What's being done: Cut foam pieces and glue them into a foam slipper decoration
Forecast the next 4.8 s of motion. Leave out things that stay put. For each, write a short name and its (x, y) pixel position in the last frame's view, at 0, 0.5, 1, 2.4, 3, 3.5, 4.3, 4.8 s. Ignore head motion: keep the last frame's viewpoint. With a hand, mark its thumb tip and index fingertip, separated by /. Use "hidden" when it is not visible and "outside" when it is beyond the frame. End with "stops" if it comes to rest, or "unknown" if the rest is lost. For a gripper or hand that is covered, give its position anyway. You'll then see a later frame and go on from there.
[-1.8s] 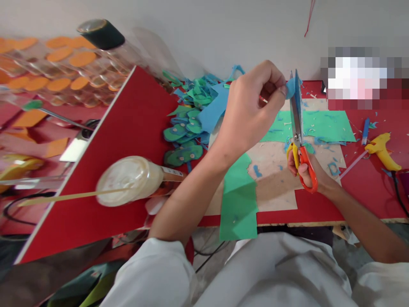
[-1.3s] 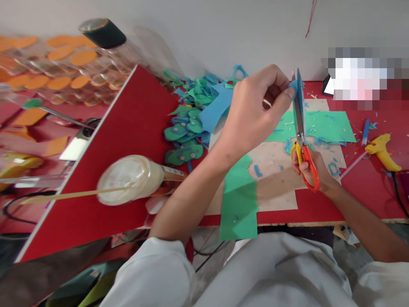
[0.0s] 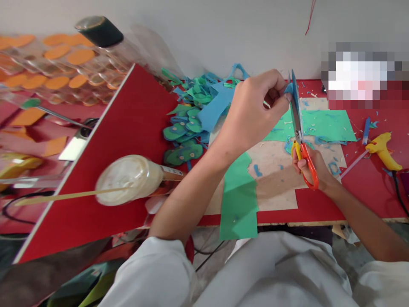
small blue foam piece: (289, 89) (289, 86) (288, 85) (292, 94) (296, 94) (295, 93) (288, 88) (291, 93)
left hand: (295, 100)/(280, 103) (295, 96)/(280, 99) (293, 87)/(277, 95) (287, 96)/(283, 103) (292, 99)/(284, 106) (291, 100)/(284, 104) (292, 88)/(277, 97) (291, 97)/(281, 102)

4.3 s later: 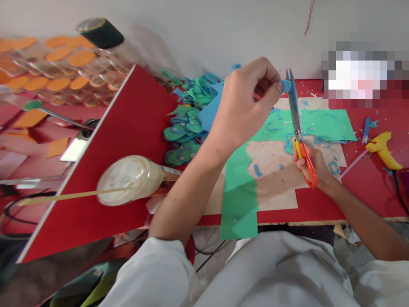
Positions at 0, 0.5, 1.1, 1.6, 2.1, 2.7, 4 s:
scissors with yellow and orange handles: (298, 135) (298, 134) (299, 134) (301, 134) (300, 134) (300, 134) (341, 115)
small blue foam piece: (286, 86) (289, 92) (292, 97) (293, 95) (291, 93) (290, 87) (301, 142)
left hand: (290, 86)/(275, 96) (290, 95)/(279, 101) (282, 99)/(283, 106) (284, 98)/(283, 103) (287, 94)/(282, 97) (287, 96)/(284, 99) (299, 143)/(299, 149)

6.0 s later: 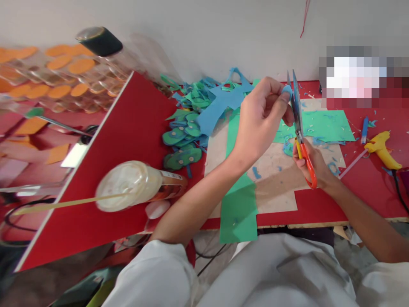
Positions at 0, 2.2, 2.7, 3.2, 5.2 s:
scissors with yellow and orange handles: (300, 136) (301, 137) (301, 135) (301, 136) (314, 124)
small blue foam piece: (288, 91) (287, 94) (287, 91) (284, 90) (295, 108)
left hand: (290, 93)/(283, 105) (289, 92)/(281, 103) (299, 87)/(283, 101) (291, 82)/(279, 100) (290, 107)/(290, 112)
right hand: (289, 157)/(294, 155) (289, 156)/(299, 156) (291, 154)/(299, 155) (290, 155)/(298, 156) (305, 138)/(305, 147)

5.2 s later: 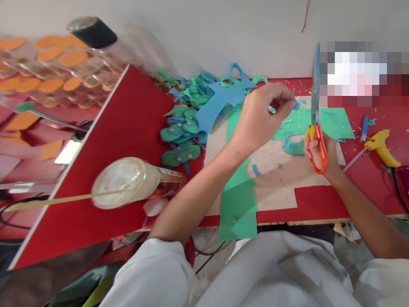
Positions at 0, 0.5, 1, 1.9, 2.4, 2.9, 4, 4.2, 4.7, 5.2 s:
scissors with yellow and orange handles: (316, 122) (337, 110) (328, 118) (311, 129) stops
yellow hot glue gun: (381, 146) (381, 146) (381, 146) (381, 146) (381, 146) (381, 146) (380, 145) (386, 142) (391, 148) outside
left hand: (291, 104)/(291, 109) (298, 145)/(300, 147) (294, 135)/(301, 138) (291, 173)/(312, 171) (195, 173)/(189, 159) (191, 189)/(186, 173) (172, 198)/(172, 188) (179, 198)/(176, 187) (179, 208)/(179, 185) (169, 212)/(173, 182)
right hand: (306, 136)/(306, 145) (331, 118)/(324, 131) (313, 122)/(322, 134) (327, 125)/(321, 127) (331, 132)/(324, 134) (393, 159)/(395, 151) (382, 159)/(390, 147) (385, 161)/(397, 144) (384, 159)/(395, 149) (400, 160)/outside

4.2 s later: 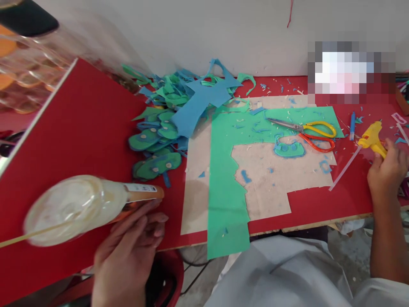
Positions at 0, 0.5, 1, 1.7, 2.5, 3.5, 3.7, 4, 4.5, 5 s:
yellow hot glue gun: (373, 139) (378, 145) (407, 144) (398, 141) (341, 140) (326, 152) (325, 152) (323, 153) (322, 154) (326, 152)
left hand: (156, 217)/(152, 204) (155, 229)/(157, 199) (143, 235)/(148, 197) (210, 215)/(220, 201) (288, 149)/(292, 144) (283, 138)/(287, 139) stops
right hand: (372, 157)/(382, 139) (371, 155)/(380, 145) (385, 155)/(405, 154) (382, 147)/(379, 150) (331, 146)/(324, 150) (317, 159)/(317, 159) (316, 159)/(317, 156) (314, 159)/(317, 157) (314, 160)/(318, 159) (318, 159)/(318, 158)

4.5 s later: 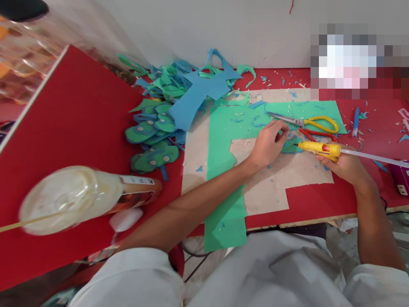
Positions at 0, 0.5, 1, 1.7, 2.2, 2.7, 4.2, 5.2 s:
yellow hot glue gun: (323, 150) (328, 148) (335, 145) (322, 149) (322, 149) (327, 148) stops
left hand: (283, 133)/(288, 135) (284, 134)/(288, 136) (284, 134)/(288, 136) (286, 134)/(289, 136) (286, 134)/(289, 136) (288, 137)/(290, 139) (286, 137)/(292, 139) (289, 154)/(291, 145)
right hand: (315, 156)/(319, 156) (319, 156)/(319, 154) (324, 153)/(324, 154) (315, 155)/(317, 155) (315, 156)/(316, 155) (318, 154)/(317, 152) stops

